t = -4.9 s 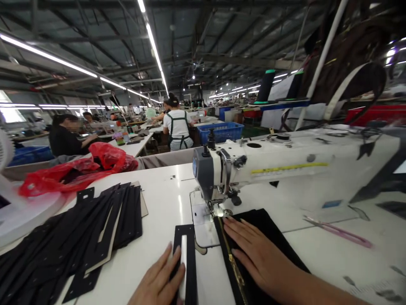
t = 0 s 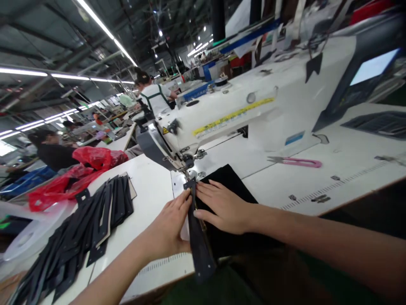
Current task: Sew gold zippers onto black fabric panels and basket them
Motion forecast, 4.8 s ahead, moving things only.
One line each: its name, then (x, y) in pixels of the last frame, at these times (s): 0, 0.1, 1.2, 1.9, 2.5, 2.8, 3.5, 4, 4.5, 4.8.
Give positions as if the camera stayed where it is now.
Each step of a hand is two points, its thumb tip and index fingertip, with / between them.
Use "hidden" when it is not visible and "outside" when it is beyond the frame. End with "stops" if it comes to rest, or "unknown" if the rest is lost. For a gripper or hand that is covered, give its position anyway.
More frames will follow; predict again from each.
black fabric panel with gold zipper: (228, 212) (226, 211) (217, 188) (216, 182) (217, 182) (216, 184) (216, 182) (216, 189) (217, 185) (214, 181)
black slotted zipper facing strip: (198, 229) (200, 228) (196, 202) (195, 197) (196, 198) (195, 198) (196, 201) (194, 200) (194, 197) (192, 192)
left hand: (194, 241)/(196, 197) (185, 221)/(195, 199) (186, 197)/(191, 186) (185, 194)/(190, 185) (187, 195)/(192, 184) (185, 193)/(192, 182) (184, 191)/(191, 183) (182, 199)/(193, 190) (184, 195)/(192, 188) (184, 188)/(190, 184)
right hand: (195, 214)/(191, 192) (201, 210)/(189, 194) (203, 199)/(184, 186) (205, 196)/(185, 182) (204, 198)/(185, 184) (202, 194)/(186, 182) (203, 198)/(187, 190) (204, 223)/(197, 228) (200, 217)/(192, 215) (197, 207)/(195, 210)

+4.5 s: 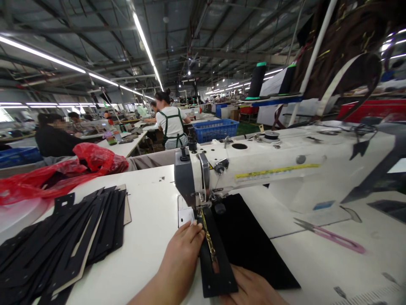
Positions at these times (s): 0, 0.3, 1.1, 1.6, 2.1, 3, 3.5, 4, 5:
black fabric panel with gold zipper: (244, 241) (241, 233) (234, 216) (234, 213) (238, 227) (238, 227) (234, 216) (232, 211) (232, 209)
black slotted zipper facing strip: (212, 249) (210, 240) (206, 233) (208, 231) (211, 237) (207, 232) (206, 221) (203, 217) (201, 217)
left hand: (197, 240)/(207, 233) (198, 230)/(206, 227) (197, 233)/(203, 224) (198, 230)/(200, 232) (198, 237)/(207, 232) (201, 244)/(209, 244) (201, 229)/(207, 227) (195, 230)/(206, 227) (190, 220)/(200, 222)
right hand: (225, 289)/(207, 277) (223, 271)/(211, 270) (209, 235)/(198, 233) (209, 223)/(201, 224) (212, 205)/(210, 214) (218, 259)/(203, 258) (214, 240)/(203, 243) (212, 234)/(203, 234) (210, 227)/(202, 222)

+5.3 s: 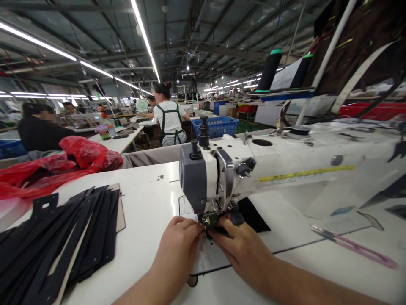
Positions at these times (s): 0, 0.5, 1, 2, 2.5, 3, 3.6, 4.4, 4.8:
left hand: (199, 232)/(209, 233) (198, 231)/(206, 231) (204, 239)/(213, 235) (205, 237)/(213, 237) (199, 230)/(209, 231) (202, 234)/(211, 234) (202, 236)/(212, 234) (202, 238)/(208, 234) (202, 234)/(208, 231)
right hand: (220, 234)/(207, 233) (220, 233)/(211, 235) (216, 237)/(212, 242) (224, 230)/(218, 238) (219, 246)/(209, 241) (219, 247)/(212, 250) (218, 247)/(213, 252) (222, 231)/(213, 224) (218, 232)/(205, 223)

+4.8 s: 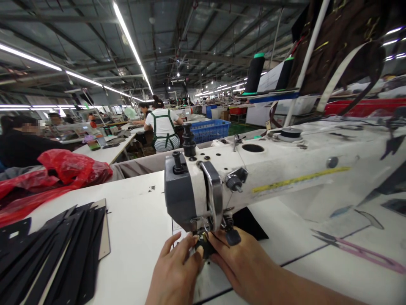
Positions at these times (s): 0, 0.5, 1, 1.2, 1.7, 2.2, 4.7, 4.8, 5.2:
black fabric panel with gold zipper: (246, 224) (246, 222) (244, 221) (244, 223) (243, 221) (243, 219) (254, 276) (254, 276) (256, 272)
black slotted zipper facing strip: (206, 245) (204, 239) (204, 241) (204, 242) (203, 240) (204, 238) (242, 240) (241, 239) (246, 234)
left hand: (197, 255)/(205, 249) (196, 252)/(204, 246) (198, 250)/(206, 247) (198, 250)/(205, 251) (198, 247)/(204, 252) (197, 247)/(203, 253) outside (221, 296)/(229, 295) (191, 247)/(200, 249)
right hand: (216, 250)/(201, 240) (215, 246)/(205, 244) (213, 248)/(204, 243) (213, 247)/(206, 244) (213, 245)/(207, 246) (211, 246)/(204, 241) unknown

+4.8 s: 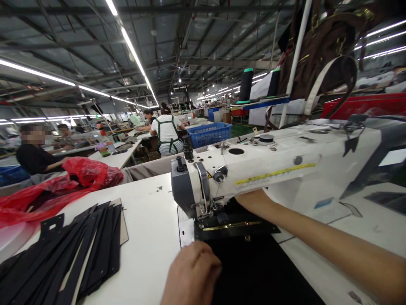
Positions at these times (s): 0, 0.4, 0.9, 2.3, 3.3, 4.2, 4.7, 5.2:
black fabric panel with gold zipper: (244, 254) (245, 249) (246, 246) (247, 247) (247, 238) (244, 235) (213, 282) (213, 295)
black slotted zipper facing strip: (235, 226) (238, 221) (240, 224) (238, 214) (236, 211) (234, 212) (212, 275) (213, 271)
left hand: (216, 264)/(222, 264) (193, 231)/(200, 234) (197, 240)/(206, 237) (202, 238)/(206, 238) (201, 234)/(205, 236) (201, 233)/(203, 235) (201, 260)/(209, 258) (197, 273)/(210, 271)
right hand: (228, 192)/(227, 189) (216, 258)/(210, 252) (212, 254)/(205, 248) (213, 240)/(205, 228) (213, 237)/(203, 226) (212, 235)/(201, 228) outside/(222, 290) (243, 283)/(226, 274)

